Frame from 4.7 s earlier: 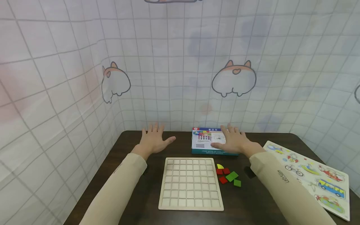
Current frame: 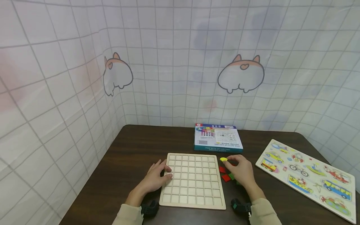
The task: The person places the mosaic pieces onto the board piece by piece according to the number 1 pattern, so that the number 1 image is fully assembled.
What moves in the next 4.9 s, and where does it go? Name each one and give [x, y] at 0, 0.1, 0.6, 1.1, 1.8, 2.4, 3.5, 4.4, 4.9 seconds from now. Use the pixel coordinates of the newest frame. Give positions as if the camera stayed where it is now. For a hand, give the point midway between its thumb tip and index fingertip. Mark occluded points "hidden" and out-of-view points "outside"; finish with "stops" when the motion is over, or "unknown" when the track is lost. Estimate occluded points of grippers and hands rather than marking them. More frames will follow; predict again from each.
yellow mosaic piece: [223, 159] [220, 159] [203, 161] [193, 161] [185, 162] stops
right hand: [223, 158] [219, 158] [203, 160] [194, 160] [186, 160] [185, 160] [186, 160] [212, 159] [231, 160]

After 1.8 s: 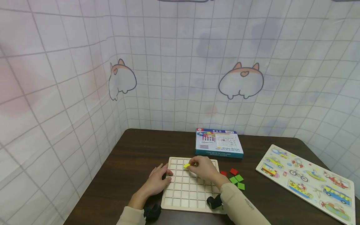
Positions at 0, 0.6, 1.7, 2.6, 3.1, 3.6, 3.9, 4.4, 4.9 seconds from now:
right hand: [187, 164] [187, 164] [187, 164] [213, 162] [232, 163] [234, 169] stops

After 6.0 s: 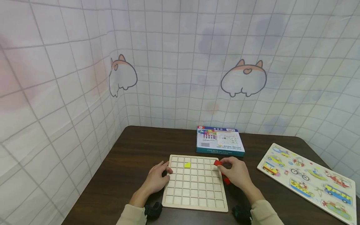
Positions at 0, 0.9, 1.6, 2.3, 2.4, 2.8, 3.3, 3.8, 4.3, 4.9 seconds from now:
red square mosaic piece: [218, 163] [198, 164] [195, 165] stops
right hand: [218, 161] [199, 163] [196, 164] [195, 164] [195, 164] [195, 163] [208, 158] [226, 161] [223, 167] [224, 169]

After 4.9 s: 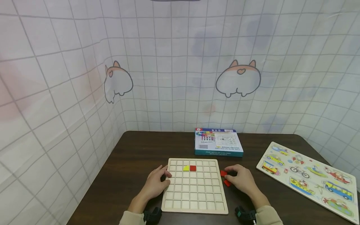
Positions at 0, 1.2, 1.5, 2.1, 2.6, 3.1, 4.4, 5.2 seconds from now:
red square mosaic piece: [224, 173] [225, 170] [225, 170] [214, 170] [205, 172] [198, 172] [193, 173] [193, 174]
right hand: [223, 170] [224, 169] [224, 168] [212, 169] [202, 170] [196, 169] [191, 170] [192, 171]

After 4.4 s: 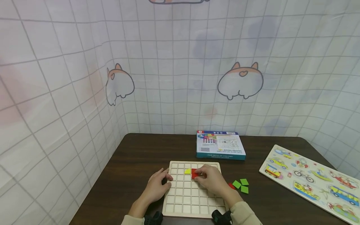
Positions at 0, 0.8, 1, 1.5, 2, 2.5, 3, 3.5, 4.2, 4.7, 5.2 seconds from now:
right hand: [193, 173] [193, 174] [193, 175] [194, 174] [195, 174] [205, 172] [221, 173] [229, 174] [229, 181] stops

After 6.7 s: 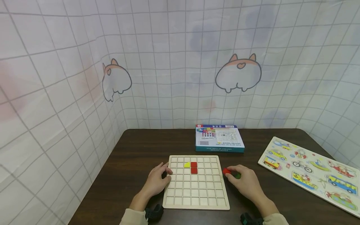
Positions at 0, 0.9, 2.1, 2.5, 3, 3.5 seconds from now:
red square mosaic piece: [227, 171] [207, 175] [196, 177] stops
right hand: [224, 169] [205, 173] [194, 174] [194, 175] [194, 175] [198, 173]

